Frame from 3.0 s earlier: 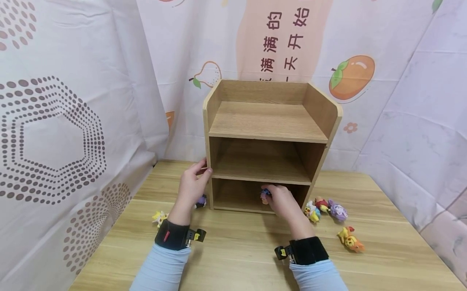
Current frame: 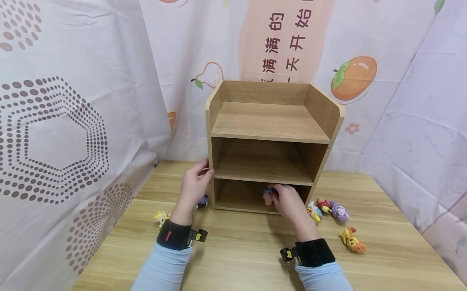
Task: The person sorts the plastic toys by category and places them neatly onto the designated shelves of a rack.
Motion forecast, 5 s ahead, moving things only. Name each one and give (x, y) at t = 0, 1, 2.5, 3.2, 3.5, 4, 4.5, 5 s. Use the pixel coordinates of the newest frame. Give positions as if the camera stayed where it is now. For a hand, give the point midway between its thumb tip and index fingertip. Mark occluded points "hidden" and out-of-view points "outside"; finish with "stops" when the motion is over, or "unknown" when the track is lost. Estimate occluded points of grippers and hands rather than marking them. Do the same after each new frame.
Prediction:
right hand: (274, 191) (284, 199) (341, 181) (338, 191) (336, 195) (331, 200) (328, 204) (328, 207)

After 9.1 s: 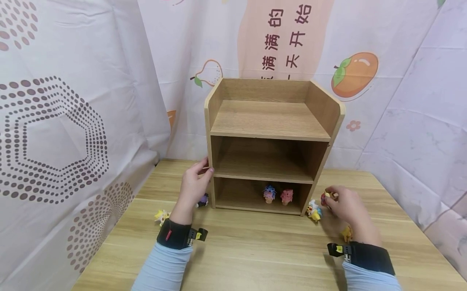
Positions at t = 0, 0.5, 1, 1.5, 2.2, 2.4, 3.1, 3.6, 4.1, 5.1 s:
red figurine with yellow crown: (325, 198) (326, 198) (324, 199) (321, 199) (312, 199) (309, 199) (297, 200) (284, 202) (271, 203) (255, 195)
right hand: (332, 196) (332, 195) (330, 195) (327, 195) (317, 197) (314, 197) (300, 197) (286, 201) (272, 203) (259, 196)

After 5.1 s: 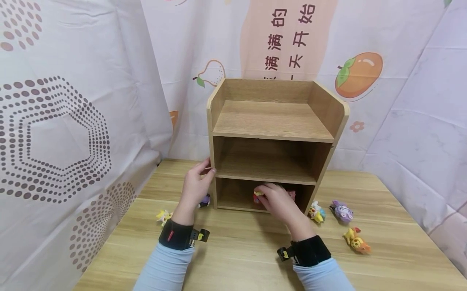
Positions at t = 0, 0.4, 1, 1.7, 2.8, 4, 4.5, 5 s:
left hand: (216, 164) (217, 164) (216, 164) (217, 164) (216, 165) (210, 164) (210, 172) (211, 182)
right hand: (261, 197) (258, 195) (258, 193) (258, 192) (270, 197) (299, 182) (337, 162) (335, 161)

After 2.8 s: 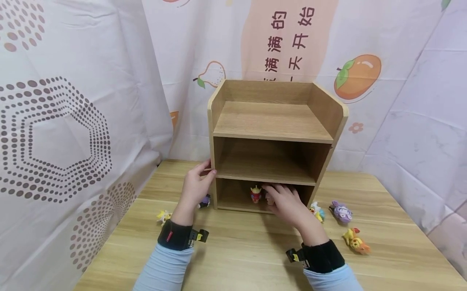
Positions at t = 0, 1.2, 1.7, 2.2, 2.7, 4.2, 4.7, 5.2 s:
left hand: (217, 165) (210, 164) (210, 172) (211, 183) (209, 195) (194, 213) (193, 217) (192, 216)
right hand: (270, 198) (298, 182) (336, 162) (334, 162) (325, 166) stops

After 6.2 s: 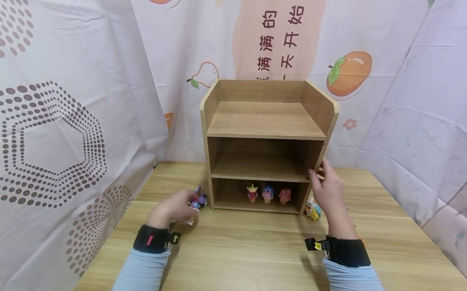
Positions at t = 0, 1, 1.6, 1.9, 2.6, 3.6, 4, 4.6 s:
blue and white figurine with red top: (194, 209) (207, 202) (217, 199) (222, 203) (231, 199) (234, 195) (235, 194) (237, 191)
left hand: (200, 210) (215, 200) (225, 198) (230, 201) (237, 199) (239, 193) stops

